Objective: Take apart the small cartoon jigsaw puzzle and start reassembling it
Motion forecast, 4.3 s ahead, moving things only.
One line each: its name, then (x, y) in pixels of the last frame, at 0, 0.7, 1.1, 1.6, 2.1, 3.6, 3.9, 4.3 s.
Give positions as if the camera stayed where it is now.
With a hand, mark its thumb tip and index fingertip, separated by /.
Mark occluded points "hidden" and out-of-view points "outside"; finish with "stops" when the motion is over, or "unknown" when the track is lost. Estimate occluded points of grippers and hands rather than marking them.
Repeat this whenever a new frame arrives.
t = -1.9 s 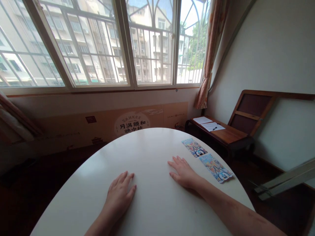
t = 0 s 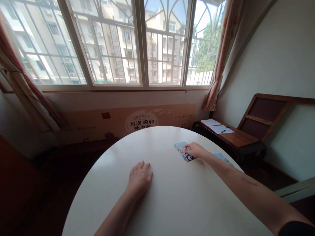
small cartoon jigsaw puzzle: (185, 151) (175, 173) (175, 171) (174, 173) (171, 173) (180, 191) stops
blue Bluey puzzle pouch: (224, 161) (224, 161) (224, 166) (224, 169) outside outside outside outside
left hand: (150, 173)/(148, 165) (166, 180)/(165, 167) (179, 202)/(181, 181) (175, 197)/(178, 186) (170, 197)/(175, 186) (179, 213)/(185, 211) (178, 206)/(182, 197) (164, 180)/(163, 171)
right hand: (186, 151)/(186, 148) (210, 157)/(204, 151) (220, 164)/(215, 157) (221, 165)/(218, 160) (201, 223)/(192, 223) outside outside/(192, 227) (178, 181)/(174, 169)

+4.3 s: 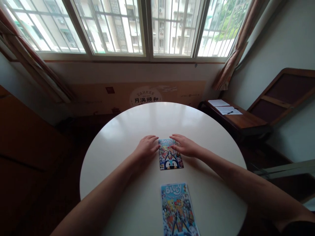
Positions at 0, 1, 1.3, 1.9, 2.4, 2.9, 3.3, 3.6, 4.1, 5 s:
small cartoon jigsaw puzzle: (170, 154) (170, 154) (171, 157) (170, 161) stops
light blue jigsaw piece: hidden hidden hidden hidden (160, 145) (160, 145) (156, 140) (152, 137) hidden hidden
left hand: (159, 145)/(159, 139) (159, 141)/(158, 142) (159, 143)/(158, 143) (158, 145)/(158, 145) (158, 145)/(159, 146) (157, 145)/(159, 145) (154, 140)/(155, 141) (152, 137)/(153, 136) (162, 146)/(161, 146) (160, 144)/(162, 143)
right hand: (171, 147)/(169, 138) (170, 150)/(167, 142) (170, 151)/(167, 143) (167, 149)/(164, 146) (168, 148)/(163, 146) (168, 148)/(163, 146) (168, 148)/(163, 145) (169, 148)/(165, 144) (169, 150)/(166, 147) (169, 151)/(166, 147)

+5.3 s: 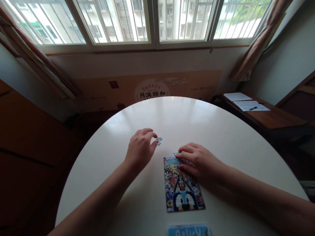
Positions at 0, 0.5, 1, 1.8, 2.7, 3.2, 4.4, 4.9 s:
small cartoon jigsaw puzzle: (183, 182) (183, 182) (183, 182) (181, 181) (181, 182) (180, 182) (177, 184) (176, 183)
left hand: (157, 141)/(157, 140) (159, 144)/(161, 142) (172, 155)/(172, 152) (172, 157)/(173, 155) (172, 154)/(173, 153) (171, 154)/(172, 153) (157, 140)/(160, 136) (173, 158)/(171, 155)
right hand: (179, 166)/(175, 159) (179, 166)/(175, 158) (188, 168)/(180, 158) (186, 168)/(180, 160) stops

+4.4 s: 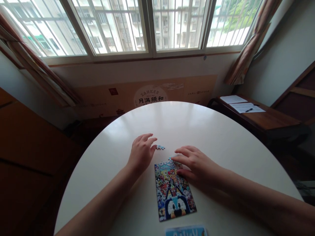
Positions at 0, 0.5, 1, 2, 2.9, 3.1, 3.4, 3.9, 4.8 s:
light blue jigsaw piece: hidden hidden hidden (172, 159) (161, 149) stops
left hand: (154, 145)/(157, 140) (170, 162)/(168, 159) (168, 161)/(168, 159) (167, 160)/(169, 161) (152, 146)/(153, 148) (151, 145)/(152, 146) (153, 149)/(153, 149) (153, 148)/(153, 149) (172, 163)/(171, 158)
right hand: (179, 171)/(172, 161) (180, 172)/(175, 164) (180, 172)/(175, 164) (181, 172)/(176, 166) (181, 173)/(177, 167) (181, 173)/(176, 167) (181, 172)/(176, 167) (182, 172)/(177, 166) (181, 164)/(176, 159)

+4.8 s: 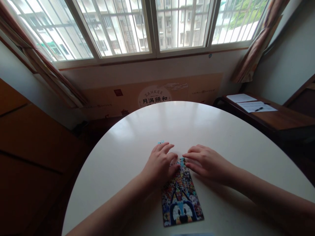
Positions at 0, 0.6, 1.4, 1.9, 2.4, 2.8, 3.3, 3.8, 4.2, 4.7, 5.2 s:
small cartoon jigsaw puzzle: (181, 191) (181, 191) (181, 192) (181, 194) (180, 193) (185, 193) (186, 193) (186, 193) (191, 188) stops
light blue jigsaw piece: (183, 160) (183, 161) (183, 160) (184, 156) (175, 149) (175, 149) (174, 147) (170, 147) (166, 147) stops
left hand: (178, 165)/(177, 160) (179, 166)/(172, 170) (178, 167)/(171, 173) (175, 169)/(168, 174) (166, 173)/(157, 179) (174, 167)/(167, 172) (176, 159)/(176, 151) (171, 152)/(171, 147) (173, 163)/(170, 163) (174, 166)/(173, 166) (170, 162)/(173, 163)
right hand: (188, 166)/(182, 161) (187, 167)/(182, 162) (187, 162)/(184, 162) (187, 155)/(188, 159) (184, 160)/(178, 153) (185, 154)/(178, 148) (185, 171)/(182, 171) (189, 189)/(183, 186) (192, 181)/(190, 182) (191, 181)/(184, 181) (191, 181)/(184, 182)

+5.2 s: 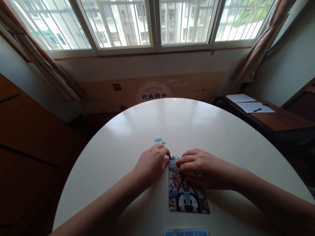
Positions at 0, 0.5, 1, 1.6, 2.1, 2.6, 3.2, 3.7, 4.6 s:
right hand: (186, 177)/(179, 178) (186, 178)/(179, 178) (185, 178)/(179, 178) (186, 183)/(172, 178) (185, 185)/(173, 178) stops

